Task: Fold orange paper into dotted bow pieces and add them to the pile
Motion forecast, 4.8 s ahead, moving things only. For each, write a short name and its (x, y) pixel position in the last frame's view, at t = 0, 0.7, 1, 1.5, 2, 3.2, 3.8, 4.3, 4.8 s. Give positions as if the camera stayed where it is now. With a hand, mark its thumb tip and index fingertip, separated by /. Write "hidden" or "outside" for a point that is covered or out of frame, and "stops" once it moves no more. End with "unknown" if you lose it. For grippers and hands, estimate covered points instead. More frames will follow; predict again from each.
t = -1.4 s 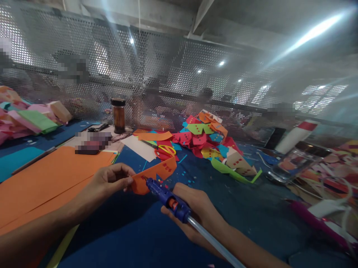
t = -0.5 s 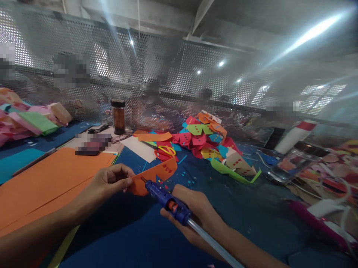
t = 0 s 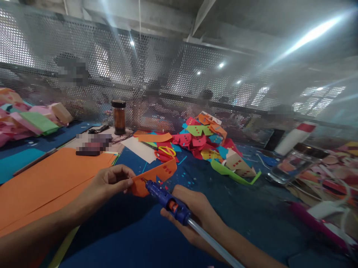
orange dotted paper cutout: (153, 175) (153, 174) (154, 175) (152, 173) (152, 173) (152, 173) (152, 172) (150, 170) (142, 158)
blue hot glue gun: (170, 203) (170, 204) (169, 203) (171, 207) (170, 208) (169, 208) (169, 208) (177, 201) (192, 179)
left hand: (135, 179)/(134, 180) (136, 178)/(134, 180) (136, 179)/(134, 181) (134, 176)/(133, 178) (134, 177)/(132, 179) (135, 177)/(132, 179) (135, 178)/(132, 179) (133, 174)/(131, 176) (129, 166)/(124, 167)
right hand: (166, 210)/(176, 217) (167, 213)/(176, 217) (167, 211)/(176, 218) (167, 213)/(178, 219) (166, 212)/(177, 219) (169, 215)/(176, 218) (167, 215)/(173, 218) (167, 212)/(182, 217) (179, 187)/(181, 193)

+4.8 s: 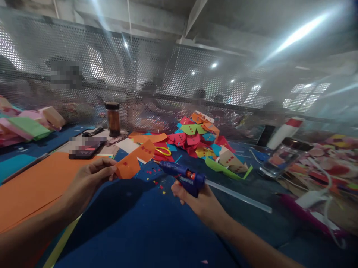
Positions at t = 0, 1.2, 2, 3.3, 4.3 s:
orange dotted paper cutout: (135, 158) (130, 153) (131, 155) (133, 157) (146, 171)
blue hot glue gun: (185, 176) (181, 173) (178, 185) (178, 181) (167, 202)
left hand: (121, 167)/(117, 167) (115, 166)/(113, 161) (117, 165)/(113, 164) (119, 166)/(116, 166) (127, 178)/(125, 182)
right hand: (172, 184)/(175, 191) (173, 184)/(180, 191) (174, 196)/(169, 186) (173, 194)/(170, 182) (160, 210)/(177, 213)

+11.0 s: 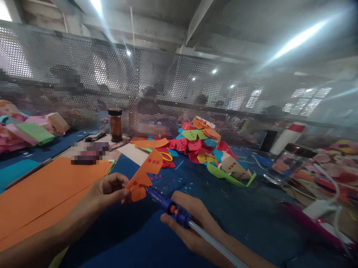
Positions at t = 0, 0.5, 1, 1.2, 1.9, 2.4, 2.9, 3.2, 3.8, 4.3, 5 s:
orange dotted paper cutout: (144, 173) (143, 172) (143, 172) (144, 172) (143, 172) (143, 173) (144, 173) (143, 174) (143, 174) (143, 174) (138, 168)
blue hot glue gun: (169, 208) (170, 207) (171, 208) (170, 208) (170, 208) (170, 209) (170, 209) (170, 209) (170, 209) (169, 211) (186, 186)
left hand: (131, 189)/(129, 188) (130, 188)/(128, 187) (130, 188)/(128, 187) (130, 187)/(128, 186) (129, 186)/(127, 187) (128, 186)/(126, 187) (129, 186)/(127, 187) (129, 187)/(126, 187) (129, 186)/(126, 187) (130, 186)/(127, 187) (127, 181)/(123, 182)
right hand: (163, 217)/(179, 222) (164, 216)/(180, 221) (164, 216)/(179, 222) (164, 217)/(179, 223) (163, 218)/(180, 222) (164, 217)/(179, 223) (164, 218)/(180, 224) (163, 216)/(180, 223) (163, 217)/(181, 225) (163, 218)/(179, 225) (174, 197)/(174, 200)

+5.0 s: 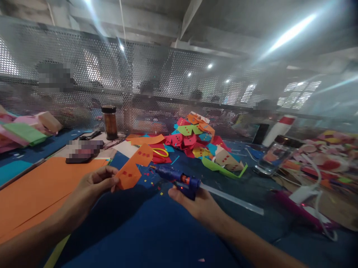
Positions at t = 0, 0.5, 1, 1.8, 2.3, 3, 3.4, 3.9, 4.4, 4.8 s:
orange dotted paper cutout: (134, 165) (129, 160) (121, 154) (125, 157) (125, 158) (126, 159) (129, 159) (134, 165) (137, 169) (137, 169)
blue hot glue gun: (180, 179) (174, 178) (174, 173) (171, 175) (170, 175) (170, 175) (175, 175) (168, 197) (166, 203) (166, 206)
left hand: (122, 177)/(119, 179) (117, 175)/(113, 173) (111, 169)/(106, 165) (114, 170)/(109, 168) (115, 170)/(110, 169) (115, 170)/(110, 170) (117, 171)/(112, 172) (121, 176)/(118, 176) (122, 178)/(120, 181) (122, 179)/(119, 181)
right hand: (169, 190)/(170, 193) (167, 187)/(166, 185) (166, 181)/(172, 189) (167, 182)/(168, 175) (168, 182)/(167, 176) (167, 181)/(167, 175) (169, 186)/(168, 179) (160, 203)/(176, 208) (159, 208)/(170, 209) (165, 212)/(169, 212)

